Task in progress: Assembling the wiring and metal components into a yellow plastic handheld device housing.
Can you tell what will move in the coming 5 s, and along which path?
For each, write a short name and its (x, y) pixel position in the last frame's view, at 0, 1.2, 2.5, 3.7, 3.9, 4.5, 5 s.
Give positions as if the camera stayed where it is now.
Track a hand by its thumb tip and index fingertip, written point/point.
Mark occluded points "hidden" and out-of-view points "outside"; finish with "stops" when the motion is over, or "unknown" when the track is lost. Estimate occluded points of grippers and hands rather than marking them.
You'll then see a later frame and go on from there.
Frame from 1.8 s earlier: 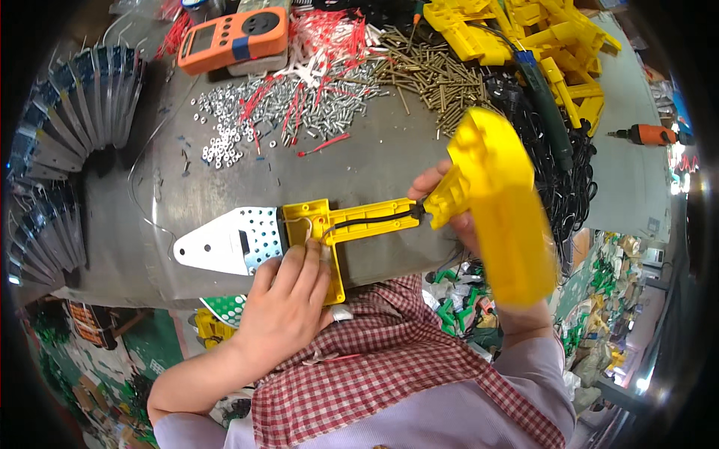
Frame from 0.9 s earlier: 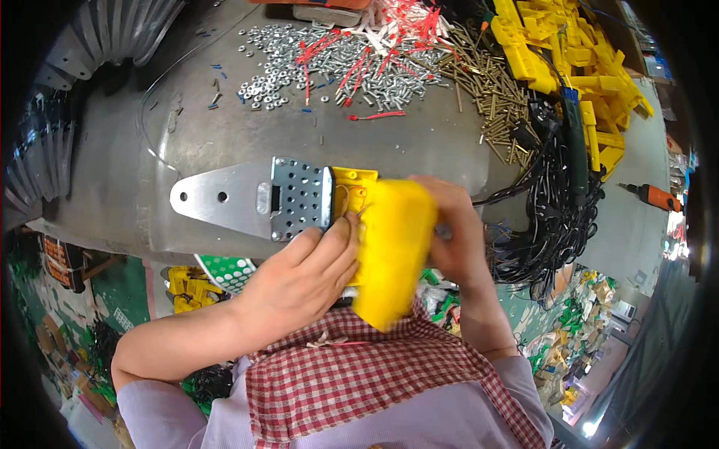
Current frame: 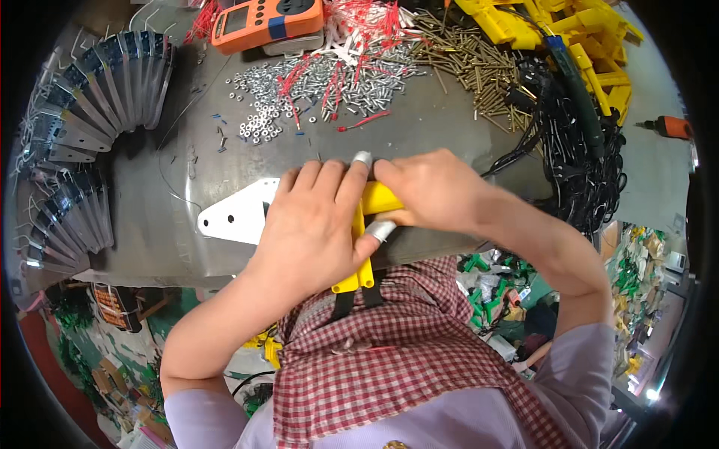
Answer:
yellow tool body with metal heating plate: (267, 209) (310, 215) (318, 196) (299, 214) (299, 214) (301, 192) (300, 216)
yellow plastic housing cover: (371, 202) (357, 205) (360, 197) (349, 202) (349, 202) (361, 265) (343, 206)
left hand: (377, 224)/(363, 161) (346, 145)/(341, 127) (366, 286)/(387, 264) (403, 104)/(413, 92) (410, 127)/(424, 107) (417, 204)/(442, 170) (443, 99)/(461, 85)
right hand: (390, 208)/(396, 170) (424, 105)/(422, 94) (397, 162)/(373, 156) (456, 116)/(455, 102) (460, 197)/(461, 179) (444, 216)/(441, 195) (491, 117)/(490, 87)

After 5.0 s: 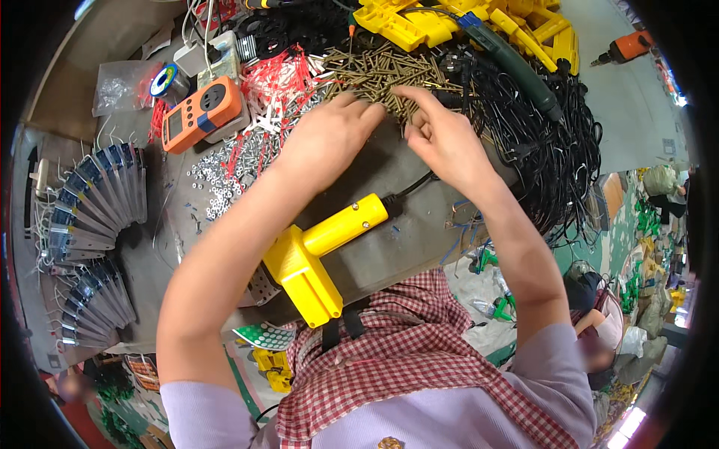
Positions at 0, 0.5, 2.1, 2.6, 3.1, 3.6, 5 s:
yellow tool body with metal heating plate: (264, 278) (264, 278) (268, 292) (267, 279) (295, 290) (257, 273) (280, 269)
yellow plastic housing cover: (301, 258) (301, 258) (309, 282) (300, 264) (320, 266) (295, 251) (300, 256)
dark green electric screwdriver: (515, 67) (515, 67) (515, 67) (515, 67) (515, 67) (515, 67) (428, 211)
left hand: (363, 135)/(375, 115) (325, 174)/(333, 154) (312, 229)/(316, 214) (298, 284)/(263, 232) (309, 307)/(294, 247) (322, 327)/(345, 308) (376, 259)/(367, 227)
right hand: (415, 132)/(404, 104) (409, 262)/(408, 252) (353, 228)/(344, 197) (351, 251)/(340, 222) (352, 245)/(346, 219) (349, 249)/(341, 218) (413, 231)/(453, 98)

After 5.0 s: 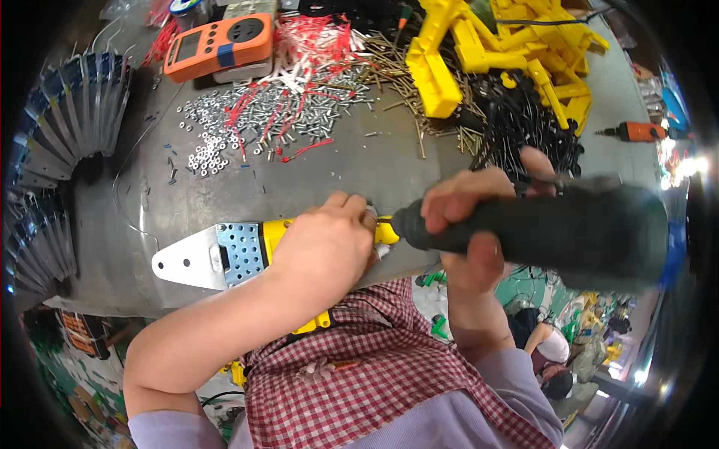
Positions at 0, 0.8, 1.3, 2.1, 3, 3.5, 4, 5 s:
yellow tool body with metal heating plate: (256, 247) (263, 252) (256, 249) (255, 250) (254, 251) (260, 251) (260, 243) (279, 209)
yellow plastic housing cover: (279, 236) (284, 236) (276, 234) (275, 235) (273, 233) (278, 235) (280, 229) (349, 266)
dark green electric screwdriver: (545, 230) (528, 210) (527, 216) (525, 221) (528, 203) (515, 237) (530, 242) (518, 353)
left hand: (366, 256)/(364, 221) (365, 258)/(366, 224) (361, 258)/(375, 225) (362, 259)/(372, 228) (364, 258)/(369, 220) (365, 252)/(361, 232) (365, 247)/(359, 231) (376, 205)/(381, 172)
right hand: (490, 242)/(525, 130) (514, 233)/(531, 97) (533, 257)/(547, 101) (534, 241)/(541, 109) (539, 223)/(537, 101) (477, 247)/(495, 108) (438, 261)/(500, 128) (476, 394)/(549, 206)

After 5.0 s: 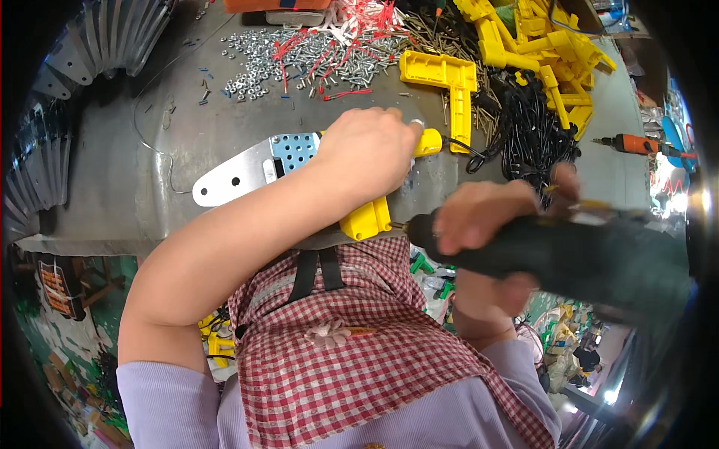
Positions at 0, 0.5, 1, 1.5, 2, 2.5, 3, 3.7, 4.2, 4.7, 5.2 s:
yellow tool body with metal heating plate: (306, 150) (276, 131) (267, 156) (246, 187) (272, 182) (275, 183) (326, 210) (316, 202) stops
yellow plastic housing cover: (366, 216) (365, 195) (369, 197) (363, 174) (369, 218) (367, 227) (363, 205) (357, 205) stops
dark green electric screwdriver: (556, 253) (524, 237) (534, 299) (485, 261) (557, 180) (529, 127) (495, 141) (479, 174) (474, 177) stops
left hand: (400, 158)/(408, 130) (363, 172)/(382, 113) (363, 168)/(362, 117) (328, 196)/(361, 144) (335, 227)/(374, 197) (333, 227)/(370, 201) (321, 235)/(339, 159) (318, 227)/(320, 153) (284, 105)/(309, 83) (296, 191)/(291, 184) (298, 195)/(295, 187)
right hand: (533, 284)/(566, 138) (440, 299)/(463, 137) (505, 372)/(583, 184) (432, 327)/(444, 154) (535, 198)/(524, 69) (406, 203)/(437, 86) (562, 151)/(532, 101) (527, 164)/(509, 144) (520, 164)/(500, 142) (519, 161)/(494, 139) (524, 165)/(501, 145)

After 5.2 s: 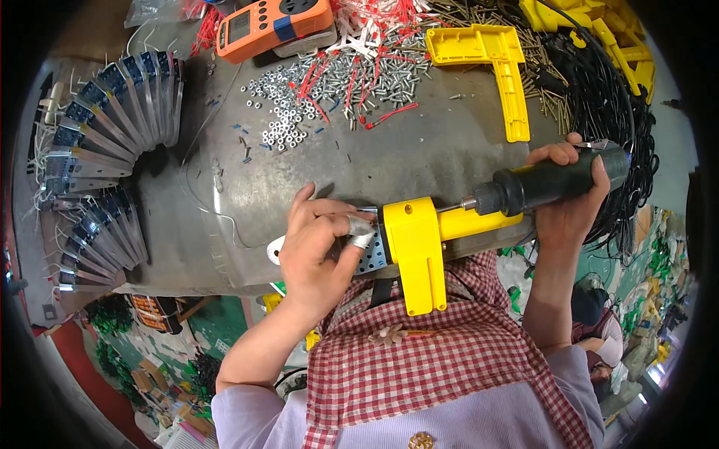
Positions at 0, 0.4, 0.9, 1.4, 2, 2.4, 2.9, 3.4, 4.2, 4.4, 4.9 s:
yellow tool body with metal heating plate: (379, 240) (380, 239) (380, 226) (370, 226) (379, 228) (379, 228) (379, 228) (379, 228) (379, 228) (379, 228) (372, 224)
dark green electric screwdriver: (545, 183) (548, 182) (572, 202) (557, 210) (555, 206) (552, 204) stops
left hand: (359, 234)/(354, 230) (359, 237)/(360, 225) (377, 244)/(366, 190) (375, 254)/(359, 185) (265, 159)/(270, 138) (269, 163)/(275, 135) (278, 171)/(286, 152) (262, 181)/(260, 166) (306, 226)/(305, 217) (356, 250)/(354, 248) (366, 256)/(356, 250)
right hand: (600, 162)/(573, 137) (599, 164)/(576, 138) (621, 185)/(598, 152) (614, 207)/(594, 169) (609, 195)/(586, 154) (604, 190)/(582, 154) unknown

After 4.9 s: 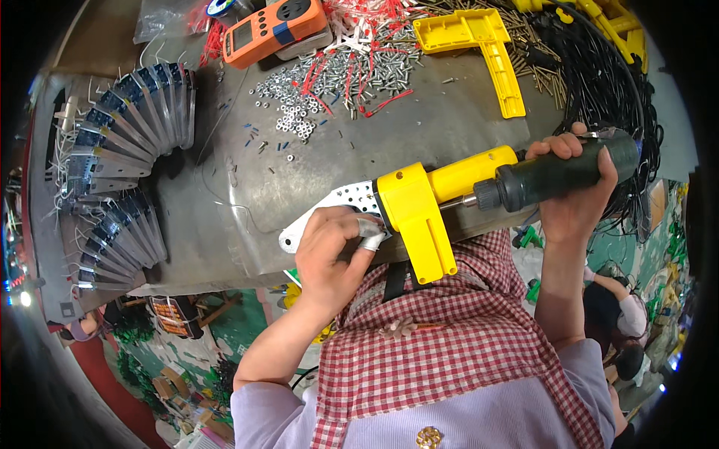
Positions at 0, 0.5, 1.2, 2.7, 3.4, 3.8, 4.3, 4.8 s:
yellow tool body with metal heating plate: (376, 205) (374, 207) (348, 209) (212, 214) (212, 214) (212, 211) (218, 170) (205, 333)
yellow plastic housing cover: (413, 207) (410, 209) (394, 201) (201, 182) (201, 182) (202, 182) (201, 127) (199, 330)
dark green electric screwdriver: (553, 174) (555, 177) (632, 79) (632, 79) (632, 79) (632, 79) (632, 79) hidden
green sticker sheet: (318, 281) (318, 281) (318, 281) (339, 271) (316, 270) (314, 280) stops
black power cord with plug: hidden hidden (551, 126) hidden hidden (171, 84) (213, 1) (140, 260)
left hand: (375, 241)/(365, 234) (374, 240)/(372, 228) (339, 235)/(320, 222) (335, 283)/(331, 271) (333, 283)/(327, 272) (239, 246)/(216, 239) (232, 172)/(202, 139) (154, 338)/(145, 315)
right hand: (604, 154)/(579, 125) (604, 158)/(579, 131) (562, 67)/(545, 48) (314, 165)/(309, 148) (340, 272)/(332, 264) (234, 170)/(233, 160) outside outside

